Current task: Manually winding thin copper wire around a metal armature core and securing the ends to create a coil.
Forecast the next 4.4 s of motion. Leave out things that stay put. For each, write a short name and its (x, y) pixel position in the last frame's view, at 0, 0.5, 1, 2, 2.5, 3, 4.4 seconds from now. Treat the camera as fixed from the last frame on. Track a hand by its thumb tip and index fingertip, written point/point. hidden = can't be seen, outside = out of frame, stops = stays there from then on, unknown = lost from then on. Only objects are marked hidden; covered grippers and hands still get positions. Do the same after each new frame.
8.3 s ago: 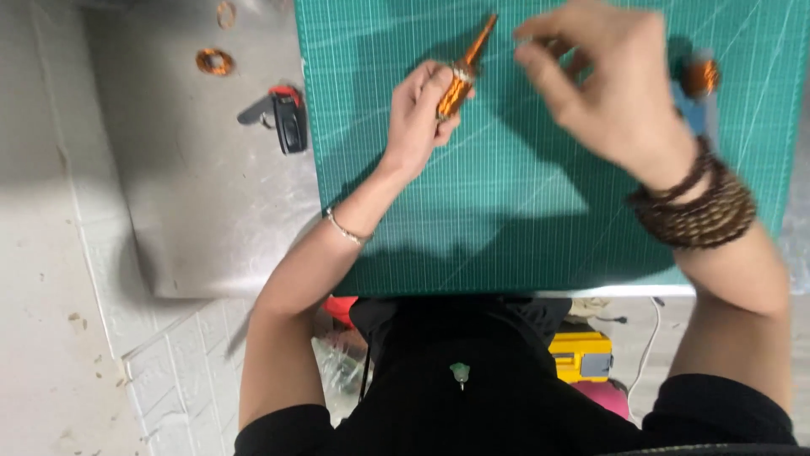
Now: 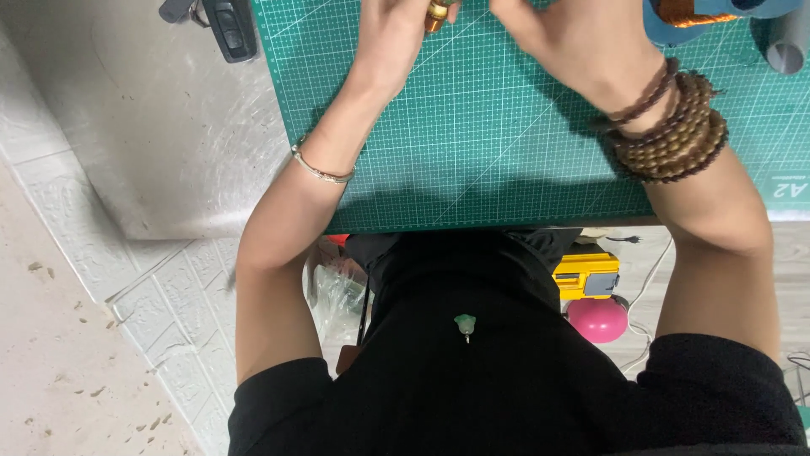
copper-wound metal armature: hidden (435, 12) (439, 6) outside outside outside outside

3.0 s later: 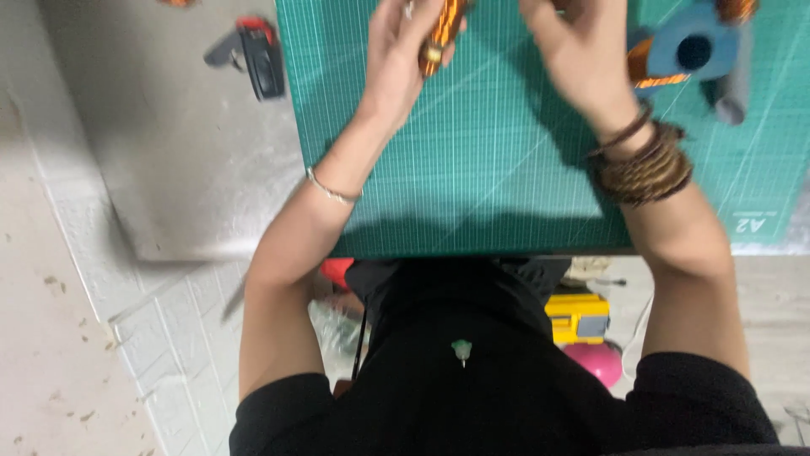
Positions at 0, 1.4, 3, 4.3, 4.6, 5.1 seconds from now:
copper-wound metal armature: (445, 25) outside outside outside outside outside
left hand: (439, 7)/outside outside outside outside outside outside

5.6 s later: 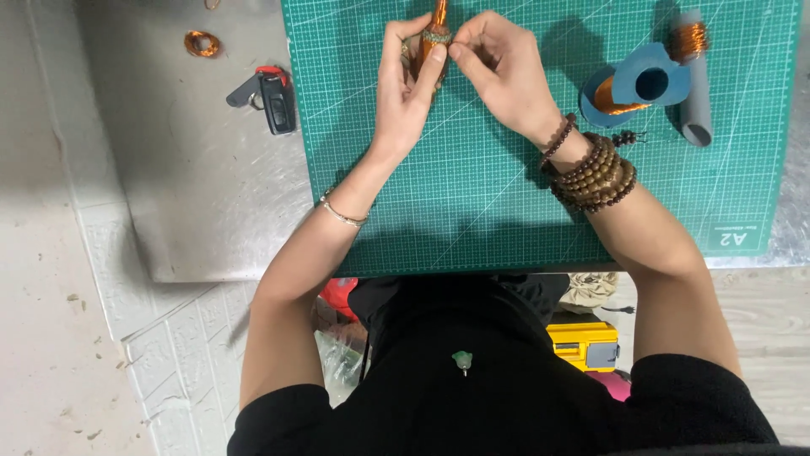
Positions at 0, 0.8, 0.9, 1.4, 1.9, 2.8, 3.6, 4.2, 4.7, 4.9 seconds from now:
copper-wound metal armature: (434, 48) (443, 58) (442, 58) (431, 59) (436, 53) (435, 49) (436, 52) (433, 56) (445, 53) (458, 52)
left hand: (441, 49)/(436, 25) (433, 50)/(441, 17) (431, 49)/(440, 16) (420, 45)/(440, 29) (427, 46)/(443, 20) (428, 46)/(434, 9) (429, 47)/(433, 9) (421, 44)/(441, 25) (430, 43)/(455, 21) (446, 40)/(474, 26)
right hand: (452, 44)/(458, 53) (466, 63)/(469, 66) (471, 63)/(475, 65) (511, 34)/(529, 53) (455, 53)/(457, 44) (454, 48)/(462, 54) (464, 49)/(469, 58) (507, 48)/(520, 66) unknown

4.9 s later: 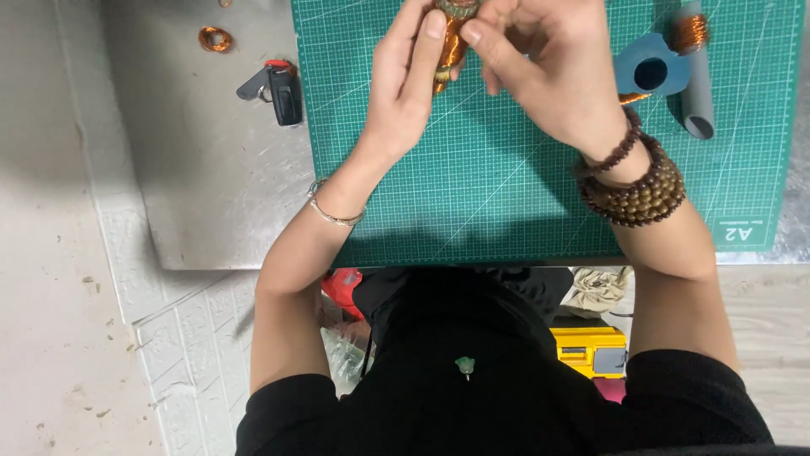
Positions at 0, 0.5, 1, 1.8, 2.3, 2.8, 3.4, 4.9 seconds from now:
copper-wound metal armature: (453, 33) (498, 36) (514, 38) (509, 35) (501, 42) (498, 42) (509, 48) (507, 44)
left hand: (441, 20)/(469, 8) (472, 31)/outside (489, 36)/outside (509, 41)/(532, 11) (488, 10)/(520, 11) (486, 20)/(516, 18) (489, 21)/(515, 49) (500, 36)/outside
right hand: (468, 34)/(476, 55) (520, 31)/(543, 62) (540, 50)/(560, 62) (541, 40)/(556, 48) (530, 26)/(548, 52) (547, 33)/(555, 38) (540, 46)/(569, 79) (526, 51)/(559, 61)

